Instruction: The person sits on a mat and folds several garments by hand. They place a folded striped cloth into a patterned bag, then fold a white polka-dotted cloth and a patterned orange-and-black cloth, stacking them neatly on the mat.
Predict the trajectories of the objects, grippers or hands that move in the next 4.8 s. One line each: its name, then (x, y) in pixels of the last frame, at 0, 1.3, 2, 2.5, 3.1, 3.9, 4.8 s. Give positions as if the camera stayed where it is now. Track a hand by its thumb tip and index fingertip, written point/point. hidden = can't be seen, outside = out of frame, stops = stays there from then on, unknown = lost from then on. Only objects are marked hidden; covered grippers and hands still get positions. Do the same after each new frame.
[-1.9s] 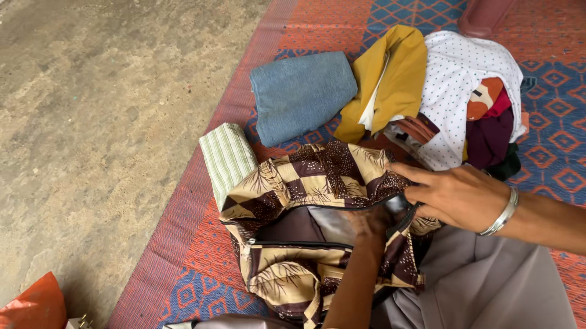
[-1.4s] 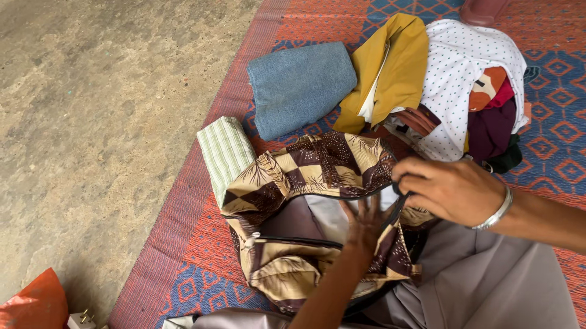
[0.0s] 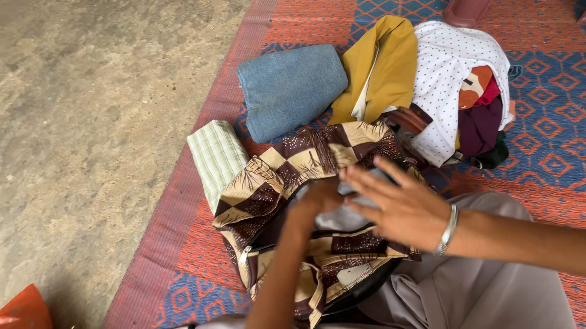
brown and cream patterned bag: (316, 219) (330, 215) (328, 218) (317, 228) stops
green and white striped cloth: (217, 160) (217, 160) (217, 160) (217, 160) (213, 162) (272, 125) (357, 224)
light grey folded cloth: (341, 212) (338, 181) (347, 190) hidden hidden hidden hidden
left hand: (359, 202)/(347, 183) (250, 251)/(237, 236) (211, 239)/(221, 229) (218, 178)/(189, 188) (216, 165)/(208, 179) (261, 142)/(252, 118) (358, 229)/(336, 218)
right hand: (375, 234)/(343, 200) (395, 170)/(392, 154) (411, 147)/(405, 147) (326, 131)/(315, 103) (305, 164)/(294, 136) (346, 145)/(338, 110) (381, 182)/(357, 185)

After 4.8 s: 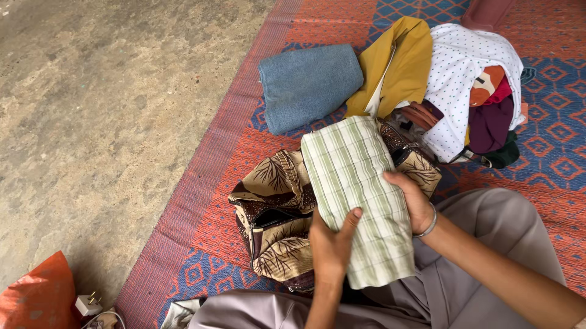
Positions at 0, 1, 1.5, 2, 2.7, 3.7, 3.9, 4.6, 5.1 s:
brown and cream patterned bag: (307, 215) (302, 200) (330, 183) (336, 201) (328, 200) (333, 200) (326, 199) (330, 196) (328, 193)
green and white striped cloth: (359, 199) (375, 242) (366, 264) (327, 176) (317, 170) (293, 189) (285, 195) (282, 194) (277, 189)
left hand: (360, 208)/(340, 201) (275, 173)/(273, 167) (268, 152)/(262, 150) (258, 140)/(252, 140) (286, 205)/(294, 191) (258, 234)/(241, 180) (256, 239)/(240, 183) (253, 222)/(240, 168) (253, 231)/(247, 175)
right hand: (385, 170)/(362, 173) (399, 233)/(382, 225) (383, 254)/(366, 250) (349, 157)/(343, 161) (334, 173)/(328, 173) (310, 193)/(313, 175) (304, 203)/(299, 184) (293, 208)/(295, 189) (268, 234)/(258, 194)

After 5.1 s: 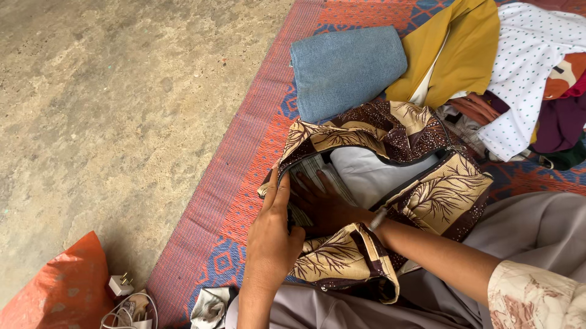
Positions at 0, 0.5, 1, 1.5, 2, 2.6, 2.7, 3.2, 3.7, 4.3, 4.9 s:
brown and cream patterned bag: (375, 196) (380, 201) (387, 200) (396, 216) (413, 226) (393, 214) (394, 210) (377, 202) (229, 193) (176, 192) (169, 199)
green and white striped cloth: (313, 187) (314, 194) (313, 194) (350, 210) (350, 222) (358, 225) (350, 218) (306, 180) (219, 196) (141, 210) hidden
light grey folded cloth: (375, 175) (375, 175) (375, 175) (375, 175) (375, 175) (410, 202) (405, 192) (379, 143) (280, 149) (192, 155) hidden
left hand: (290, 236)/(282, 173) (289, 243)/(280, 180) (285, 237)/(282, 181) (340, 222)/(343, 223) (355, 242)/(355, 249) (329, 241)/(304, 253) (318, 229)/(292, 244) (264, 233)/(248, 217) (128, 254)/(99, 249) (112, 274)/(102, 252) (194, 256)/(166, 224)
right hand: (298, 232)/(288, 189) (303, 244)/(290, 198) (327, 230)/(310, 207) (428, 285)/(430, 259) (440, 298)/(446, 272) (456, 204)/(484, 195) (459, 180)/(478, 169) (489, 142)/(467, 117) (318, 91)/(300, 74) (244, 112)/(226, 103) (279, 138)/(241, 110)

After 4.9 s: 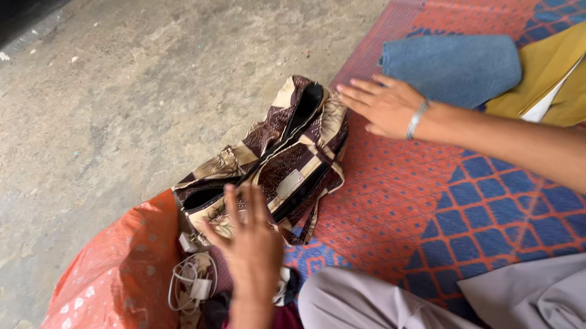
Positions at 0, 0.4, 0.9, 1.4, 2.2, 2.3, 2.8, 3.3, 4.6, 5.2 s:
white polka-dotted pants: outside outside outside outside outside outside outside outside (451, 248) (445, 252)
left hand: (279, 224)/(259, 189) (407, 215)/(377, 177) (419, 220)/(407, 187) (415, 211)/(405, 185) (417, 217)/(411, 195) (420, 218)/(412, 196) (422, 222)/(415, 202) (421, 225)/(417, 205) (412, 229)/(383, 204) (418, 228)/(417, 224)
right hand: (369, 127)/(338, 94) (458, 169)/(438, 131) (478, 215)/(473, 192) (475, 212)/(472, 191) (517, 189)/(519, 171) (541, 185)/(548, 164) (574, 182)/outside (522, 179)/(548, 148) (464, 233)/(455, 224) (436, 231)/(434, 215)

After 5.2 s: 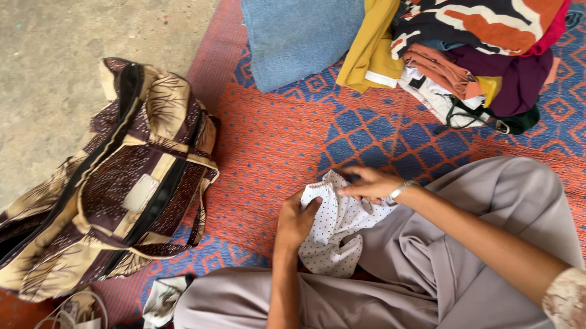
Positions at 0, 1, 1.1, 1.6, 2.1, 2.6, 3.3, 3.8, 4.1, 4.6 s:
white polka-dotted pants: (337, 222) (278, 73) (283, 90) (337, 151) (338, 149) (337, 155) (344, 147) (366, 117) (370, 117) (371, 106)
left hand: (321, 197)/(322, 192) (269, 134)/(277, 113) (292, 148)/(281, 120) (344, 211)/(343, 205) (311, 179)/(278, 152) (312, 177)/(287, 156) (272, 164)/(242, 161) (298, 82)/(286, 72) (310, 90)/(296, 80) (314, 74)/(308, 71)
right hand: (343, 193)/(342, 176) (351, 92)/(348, 82) (354, 120)/(349, 111) (403, 166)/(394, 164) (349, 227)/(327, 190) (375, 213)/(348, 219) (384, 199)/(381, 197) (415, 153)/(415, 148) (416, 161)/(414, 155) (420, 161)/(418, 157)

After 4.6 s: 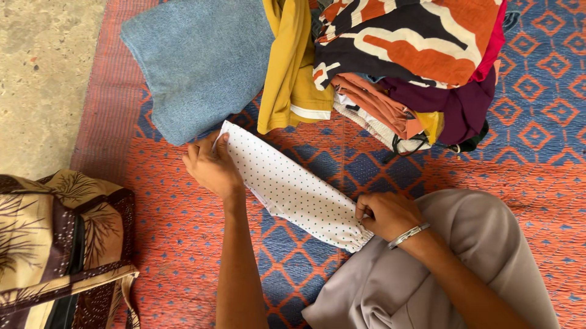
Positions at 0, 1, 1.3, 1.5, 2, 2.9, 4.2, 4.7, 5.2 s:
white polka-dotted pants: (293, 190) (290, 194) (307, 213) (302, 209) (302, 205) (302, 207) (301, 209) (304, 205) (306, 215)
left hand: (227, 135)/(218, 132) (339, 260)/(331, 221) (343, 276)/(341, 257) (326, 253)/(323, 248) (297, 233)/(303, 216) (332, 255)/(296, 223) (317, 264)/(314, 226) (318, 263)/(315, 229) (320, 264)/(317, 247)
right hand: (364, 222)/(362, 216) (351, 232)/(345, 202) (354, 236)/(344, 215) (350, 207)/(342, 210) (338, 256)/(330, 229) (340, 220)/(340, 187) (345, 258)/(330, 218) (352, 251)/(334, 227) (344, 239)/(339, 229)

